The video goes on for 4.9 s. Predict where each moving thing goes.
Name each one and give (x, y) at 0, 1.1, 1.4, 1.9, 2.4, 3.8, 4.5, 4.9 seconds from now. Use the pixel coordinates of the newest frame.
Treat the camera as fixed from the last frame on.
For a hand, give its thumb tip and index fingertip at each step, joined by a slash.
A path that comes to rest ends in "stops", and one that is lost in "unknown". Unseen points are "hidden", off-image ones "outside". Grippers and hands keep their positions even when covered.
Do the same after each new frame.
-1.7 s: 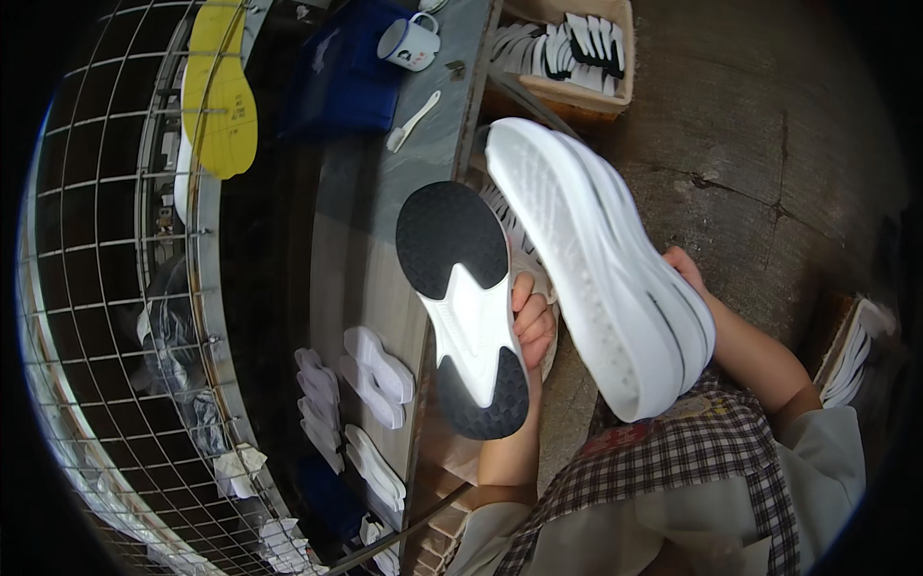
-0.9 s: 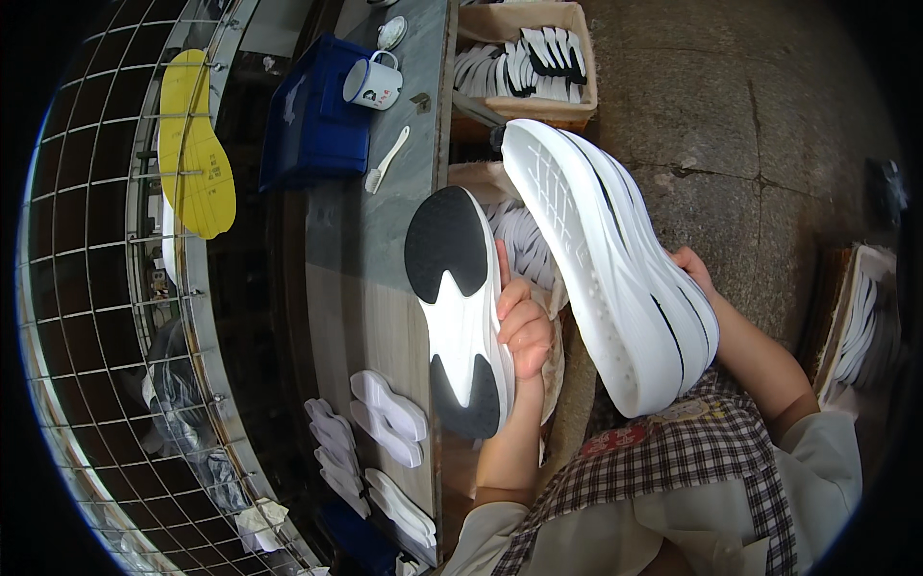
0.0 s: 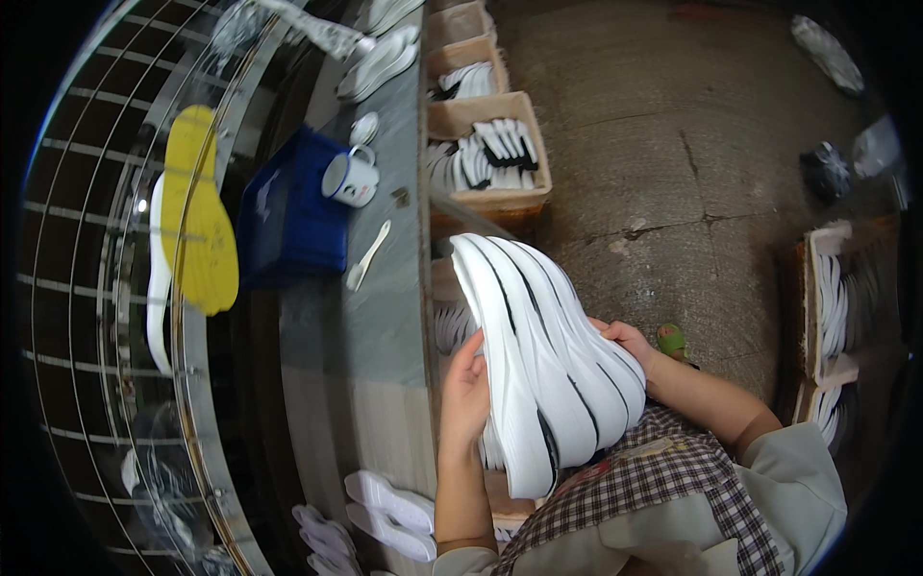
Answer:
stack of white soles with black tread patches: (545, 360) (597, 199) (539, 141) (469, 170) (467, 176) hidden hidden hidden
left hand: (499, 357)/(486, 328) (570, 169)/(582, 177) (517, 151)/(489, 147) (471, 171)/(449, 171) (466, 171)/(447, 176) (382, 552)/(384, 544) (347, 520)/(347, 517) (345, 540)/(342, 537)
right hand: (601, 339)/(562, 322) (645, 149)/(648, 146) (559, 134)/(569, 118) (505, 197)/(513, 207) (536, 204)/(535, 203) (720, 346)/(718, 343) (710, 450)/(710, 442) (719, 452)/(717, 444)

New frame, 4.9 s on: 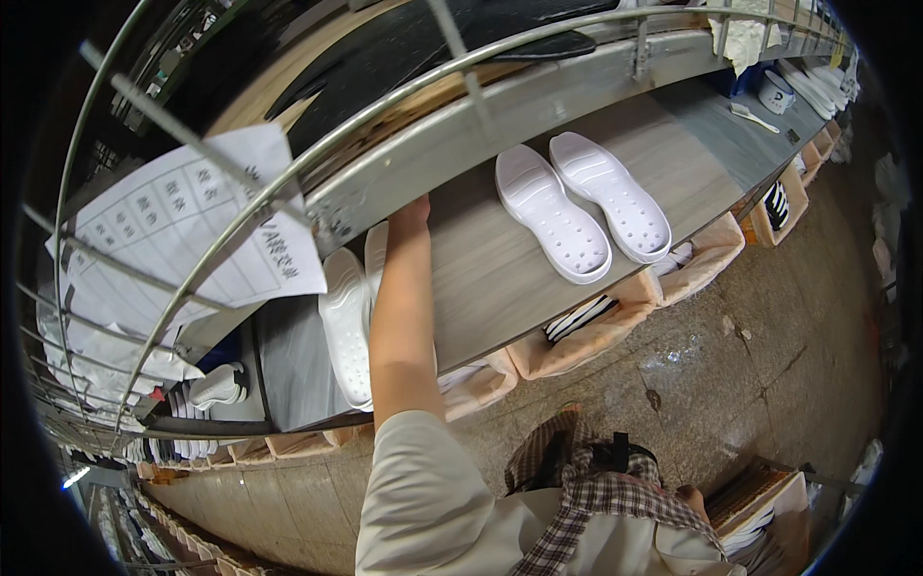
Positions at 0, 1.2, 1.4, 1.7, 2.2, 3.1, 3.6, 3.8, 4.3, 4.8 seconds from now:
stack of pale lavender soles: hidden (447, 148) (676, 289) (773, 422) (790, 423) (763, 410) (785, 404) (789, 405) (786, 418) (776, 418)
left hand: (392, 173)/(393, 168) (392, 245)/(406, 234) (576, 371)/(588, 355) (686, 467)/(698, 415) (742, 370)/(747, 357) (728, 358)/(743, 369) (736, 373)/(744, 355) (734, 366)/(742, 346) (732, 365)/(741, 344) (718, 375)/(727, 352)
right hand: (675, 495)/(676, 490) (675, 421)/(685, 400) (723, 388)/(717, 348) (769, 442)/(742, 408) (800, 453)/(785, 411) (793, 386)/(751, 372) (790, 431)/(780, 377) (781, 455)/(788, 388) (765, 474)/(777, 391) (747, 464)/(771, 387)

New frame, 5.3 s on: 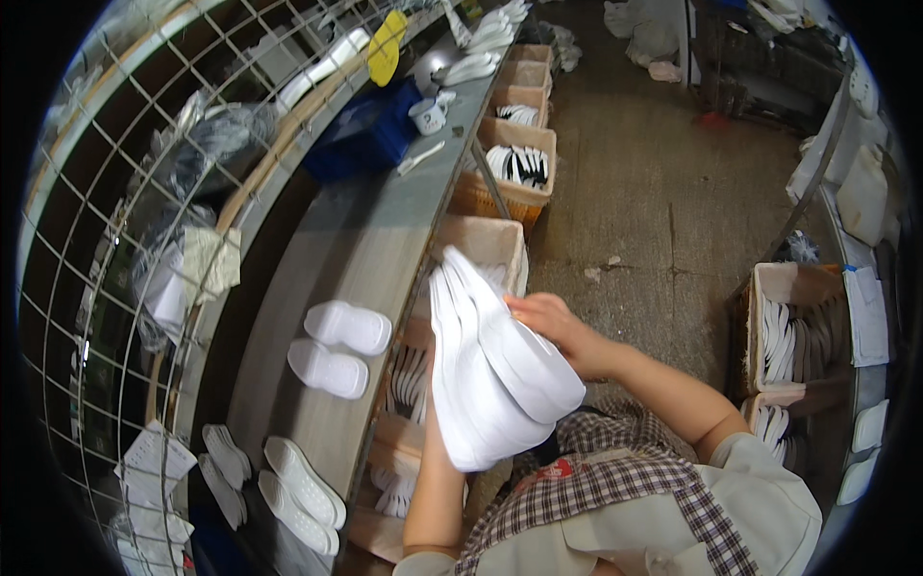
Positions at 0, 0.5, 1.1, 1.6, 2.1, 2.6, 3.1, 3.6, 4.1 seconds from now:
stack of pale lavender soles: (493, 363) (482, 356) (473, 356) (417, 407) (391, 438) (453, 406) (356, 465) (338, 503) (337, 457)
left hand: (442, 344)/(449, 326) (465, 372)/(456, 343) (473, 391)/(451, 346) (448, 390)/(472, 369) (391, 418)/(406, 384) (417, 406)/(434, 384) (345, 449)/(370, 402) (317, 487)/(327, 451) (321, 442)/(331, 412)
right hand: (532, 355)/(510, 315) (558, 342)/(533, 331) (558, 375)/(536, 345) (505, 423)/(467, 406) (547, 330)/(481, 311) (504, 404)/(479, 374) (493, 359)/(469, 343) (314, 348)/(315, 357) (371, 480)/(330, 427)

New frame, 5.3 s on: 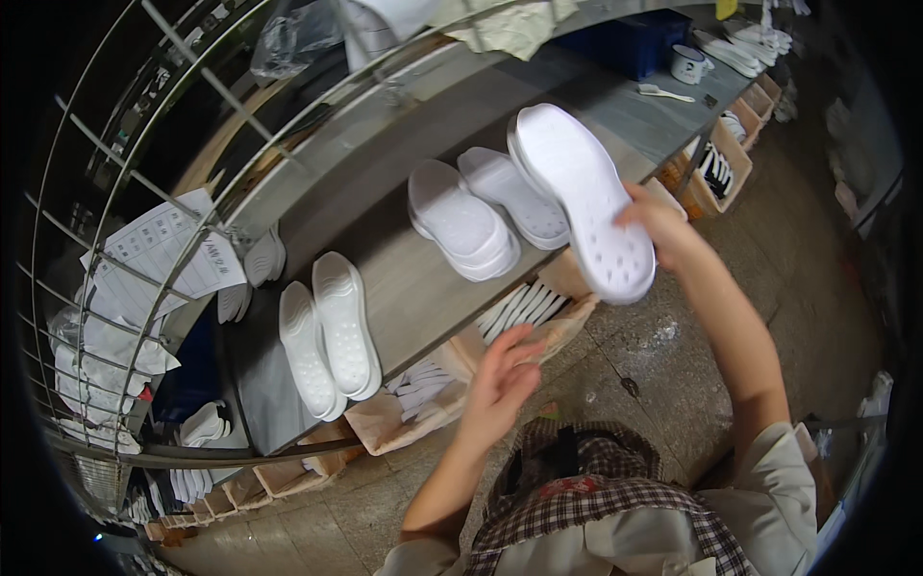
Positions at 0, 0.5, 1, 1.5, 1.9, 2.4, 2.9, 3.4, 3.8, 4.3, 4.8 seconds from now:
stack of pale lavender soles: (584, 202) (555, 192) stops
pair of white soles with black bottoms: (264, 256) (334, 279) (425, 305) (522, 330) (568, 467) (503, 467) (471, 430) (467, 444) (459, 405) (434, 409) (425, 361)
left hand: (531, 364)/(518, 324) (258, 313)/(249, 312) (244, 265)/(252, 259) (462, 430)/(474, 390) (541, 455)/(550, 419) (499, 444)/(514, 453) (465, 423)/(481, 397) (470, 420)/(488, 421) (469, 398)/(491, 396) (433, 394)/(466, 390) (420, 354)/(436, 356)
right hand: (616, 230)/(599, 191) (564, 166)/(563, 150) (628, 353)/(621, 342) (559, 411)/(559, 365) (590, 485)/(559, 457) (537, 466)/(499, 455) (468, 468)/(497, 433) (488, 471)/(486, 447) (455, 480)/(485, 445) (539, 493)/(533, 449) (490, 469)/(499, 441)

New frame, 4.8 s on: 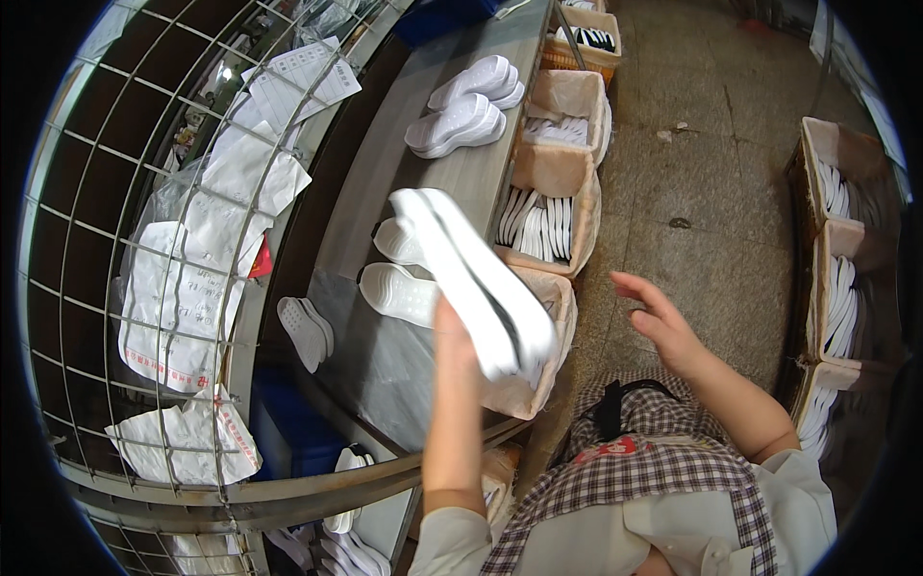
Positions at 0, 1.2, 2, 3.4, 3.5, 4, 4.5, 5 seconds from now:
pair of white soles with black bottoms: (473, 285) (417, 235) stops
pair of white soles with black bottoms: (304, 333) (305, 332) (627, 248) (633, 295) (630, 290) (603, 266) (594, 274) (597, 278)
left hand: (460, 275)/(479, 266) (307, 361)/(312, 358) (576, 362)/(568, 304) (613, 297)/(609, 267) (610, 293)/(602, 259) (608, 286)/(599, 259) (600, 295)/(614, 279) (585, 282)/(600, 268)
right hand: (634, 318)/(614, 288) (638, 371)/(636, 364) (689, 257)/(632, 249) (680, 308)/(638, 290) (681, 313)/(641, 285) (668, 335)/(650, 274) (678, 351)/(659, 279) (678, 343)/(654, 287)

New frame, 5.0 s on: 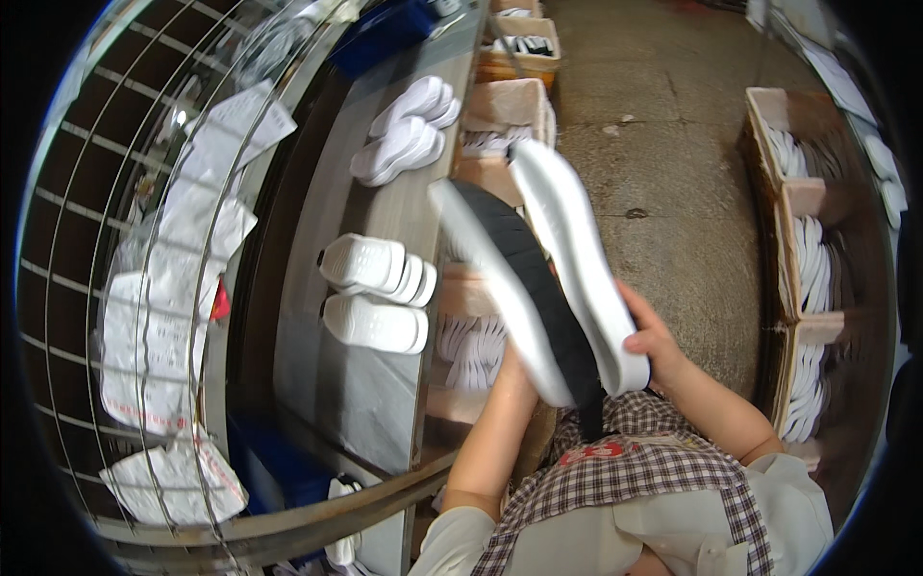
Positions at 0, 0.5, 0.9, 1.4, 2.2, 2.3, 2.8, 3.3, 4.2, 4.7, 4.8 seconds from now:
pair of white soles with black bottoms: (545, 281) (354, 343) (356, 319) (360, 321) (360, 321) (360, 321) (360, 321) (360, 321) hidden hidden hidden
left hand: (534, 287)/(548, 271) (343, 346)/(353, 332) (339, 327)/(347, 319) (386, 388)/(358, 383) (465, 496)/(432, 472) (462, 509)/(433, 486) (470, 562)/(445, 541) outside outside (293, 515)/(296, 509) (298, 521)/(292, 515)
right hand: (634, 333)/(604, 281) (560, 420)/(565, 413) (526, 340)/(515, 330) (713, 509)/(756, 497) outside outside unknown

